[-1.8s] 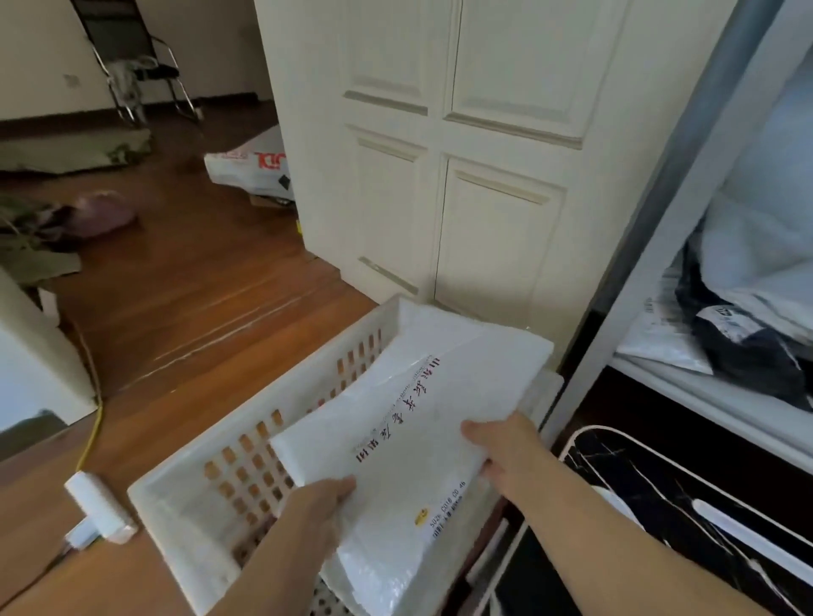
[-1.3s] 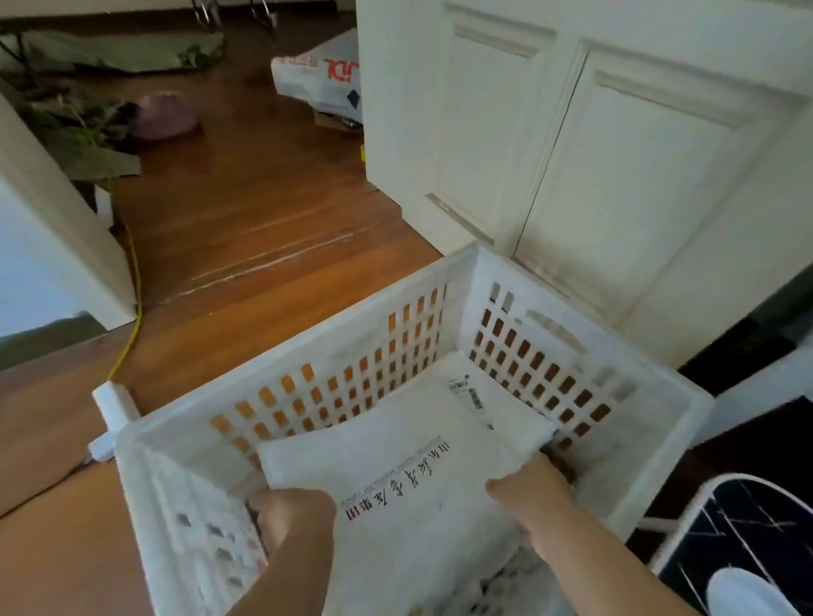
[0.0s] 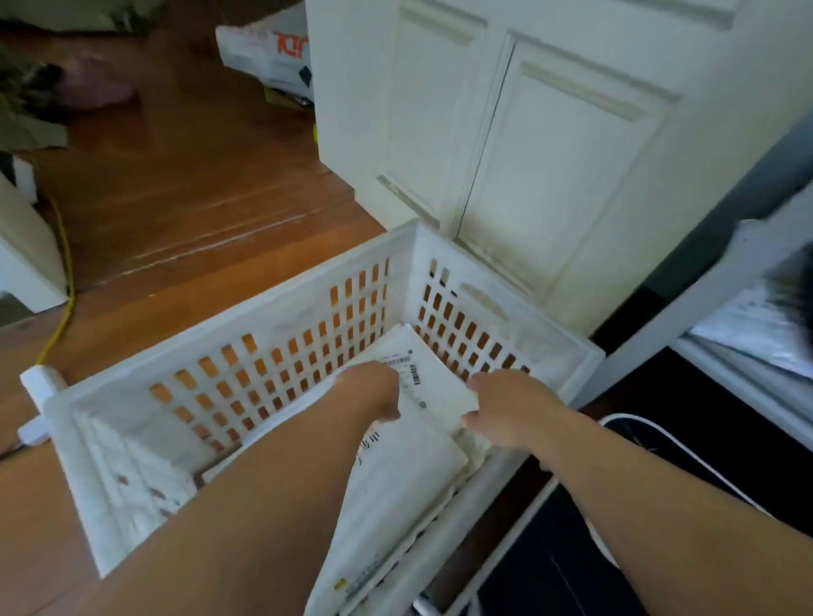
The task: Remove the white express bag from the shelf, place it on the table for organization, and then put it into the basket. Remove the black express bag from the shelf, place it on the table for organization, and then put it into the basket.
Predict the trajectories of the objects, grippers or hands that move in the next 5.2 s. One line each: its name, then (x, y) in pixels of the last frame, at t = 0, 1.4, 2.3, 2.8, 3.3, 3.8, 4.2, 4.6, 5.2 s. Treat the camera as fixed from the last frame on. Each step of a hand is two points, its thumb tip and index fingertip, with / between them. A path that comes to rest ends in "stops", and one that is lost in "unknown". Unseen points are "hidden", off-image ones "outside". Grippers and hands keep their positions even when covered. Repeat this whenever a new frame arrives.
large white padded mailer with red lettering: (387, 489) hidden (380, 428) stops
left hand: (397, 410)/(390, 382) outside outside (705, 572)/(672, 566) outside outside outside outside outside
right hand: (462, 408)/(466, 388) outside outside outside outside outside outside outside outside

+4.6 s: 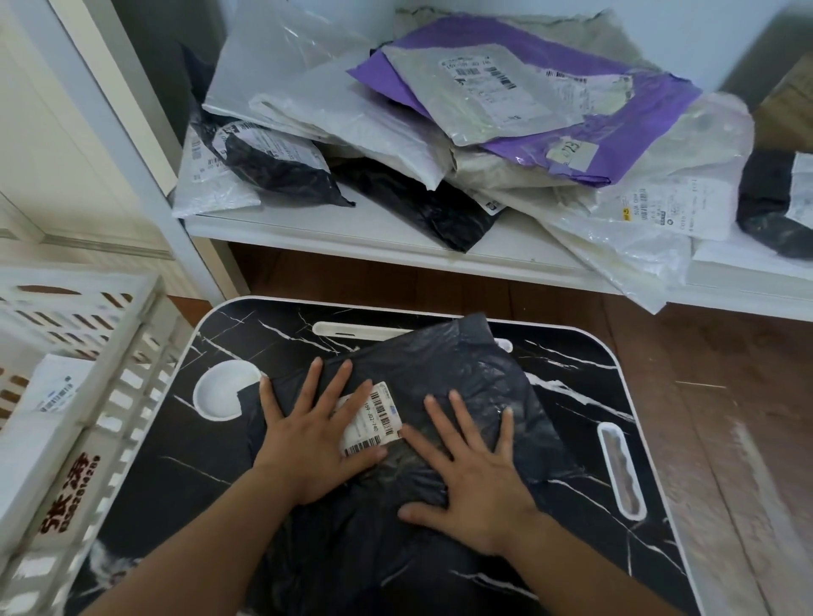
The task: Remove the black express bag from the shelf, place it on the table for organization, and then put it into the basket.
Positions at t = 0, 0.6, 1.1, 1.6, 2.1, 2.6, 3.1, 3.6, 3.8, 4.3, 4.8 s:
large charcoal-black express bag: (400, 457) (402, 454) (404, 440) (358, 453) (372, 458) (320, 445) (176, 423) outside outside (15, 472) (46, 471)
left hand: (385, 446)/(369, 371) (372, 584)/(360, 470) (337, 397)/(305, 335) (255, 475)/(218, 435) (352, 357)/(326, 340) (289, 324)/(292, 290) (103, 316)/(91, 228) outside outside (25, 448)/(6, 422) (139, 456)/(98, 412)
right hand: (399, 505)/(408, 431) (456, 514)/(458, 427) (517, 408)/(528, 416) (499, 362)/(508, 379) (464, 411)/(481, 381) (452, 373)/(452, 345) (379, 257)/(362, 222) outside/(3, 210) outside/(30, 303) (122, 375)/(138, 371) (118, 381)/(133, 378)

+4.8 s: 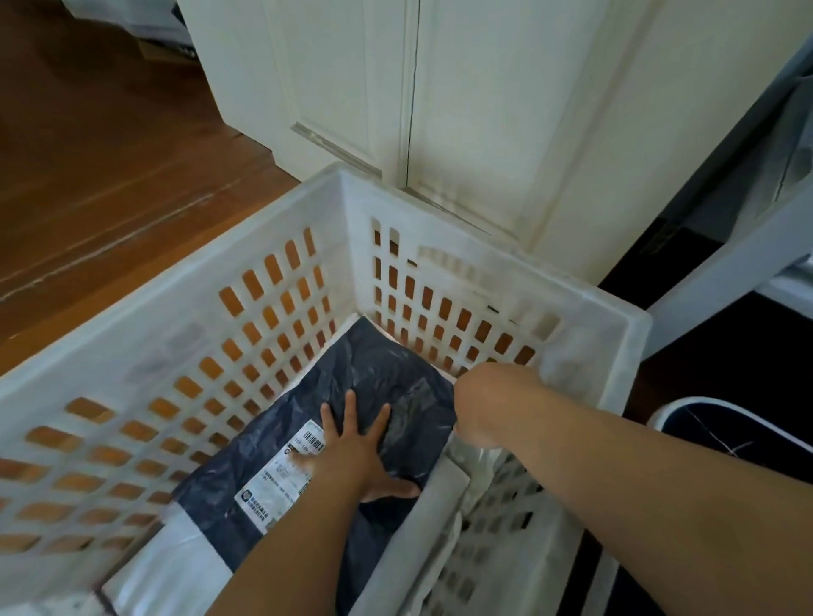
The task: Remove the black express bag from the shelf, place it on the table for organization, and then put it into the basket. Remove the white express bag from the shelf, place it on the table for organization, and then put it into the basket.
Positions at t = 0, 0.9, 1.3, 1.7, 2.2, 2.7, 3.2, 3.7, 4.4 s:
large charcoal-black express bag: (333, 451) hidden hidden (397, 482) stops

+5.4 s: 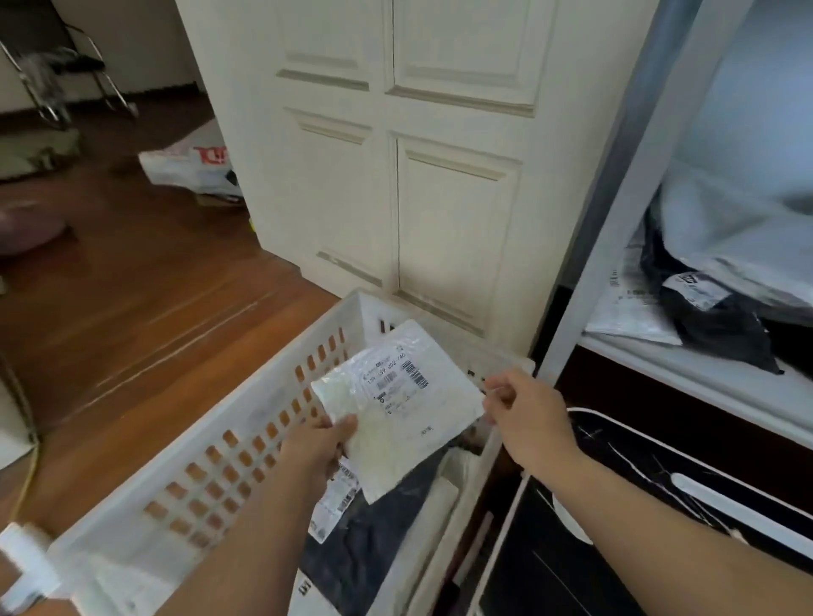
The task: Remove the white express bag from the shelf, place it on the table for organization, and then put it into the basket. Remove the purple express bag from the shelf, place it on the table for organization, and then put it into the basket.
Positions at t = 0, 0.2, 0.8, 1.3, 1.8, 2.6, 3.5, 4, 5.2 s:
small white express bag: (399, 404) (391, 410) (395, 417) stops
right hand: (485, 393)/(480, 384) (449, 404)/(454, 393) (438, 422)/(455, 409) (505, 387)/(511, 390) outside outside outside (776, 553)/(762, 521) outside

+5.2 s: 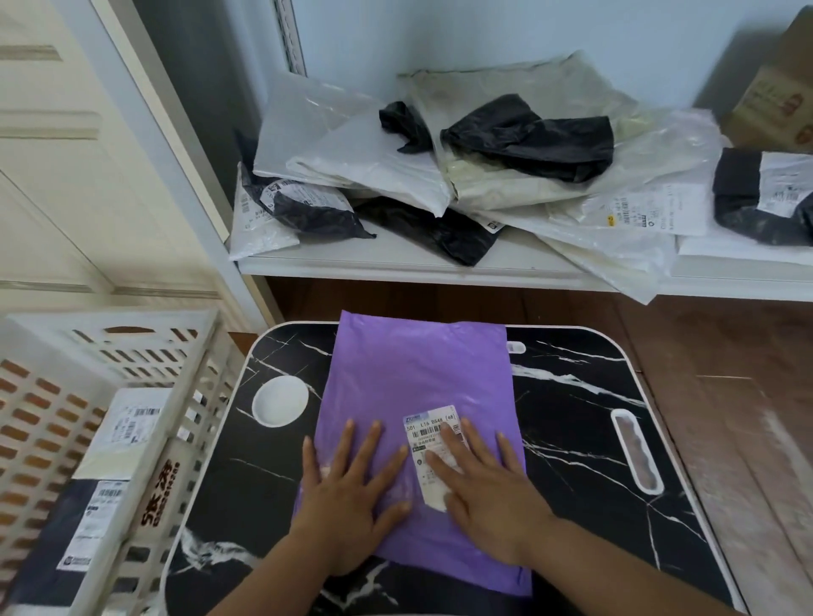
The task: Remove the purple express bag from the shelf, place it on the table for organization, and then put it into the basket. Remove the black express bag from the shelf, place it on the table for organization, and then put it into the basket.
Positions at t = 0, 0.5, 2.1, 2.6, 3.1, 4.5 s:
purple express bag: (422, 445) (420, 441) outside (14, 542) (31, 534) hidden
left hand: (400, 499)/(390, 454) (390, 483)/(375, 427) outside unknown
right hand: (448, 503)/(437, 461) (419, 506)/(435, 428) (63, 492)/(49, 490) (88, 485)/(129, 464) (118, 508)/(140, 490) (532, 173)/(532, 179)

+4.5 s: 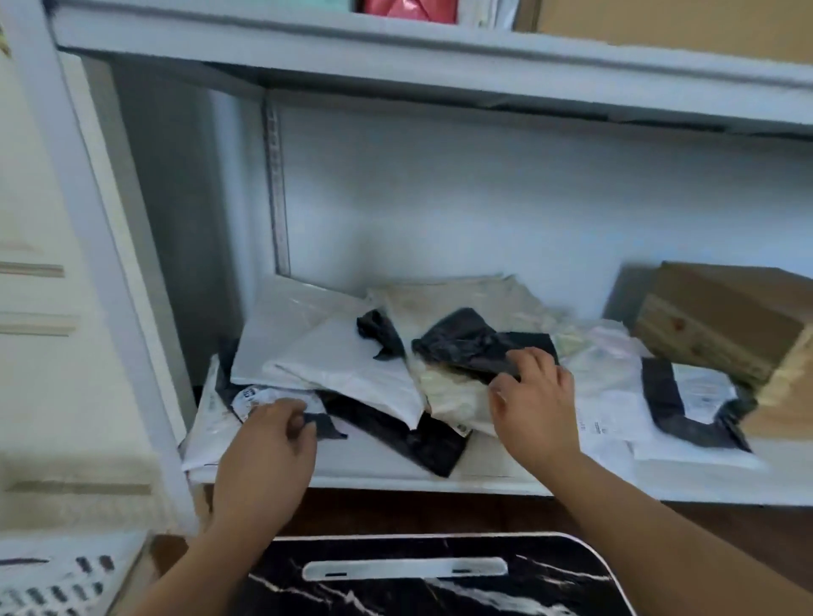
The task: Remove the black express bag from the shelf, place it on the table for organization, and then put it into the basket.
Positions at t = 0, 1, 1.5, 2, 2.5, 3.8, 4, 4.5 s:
small crumpled black express bag: (480, 345) (480, 340) (449, 372) (385, 529) (363, 495) outside outside outside
left hand: (308, 417)/(304, 398) (402, 421)/(403, 413) (377, 383)/(336, 389) (337, 537)/(337, 510) (252, 555)/(250, 520) outside/(311, 589) outside/(321, 600) outside
right hand: (497, 396)/(498, 399) (533, 402)/(521, 383) (528, 401)/(541, 386) (515, 520)/(523, 555) (615, 518)/(565, 554) (483, 581)/(474, 572) (506, 584)/(534, 592) (641, 543)/(654, 568)

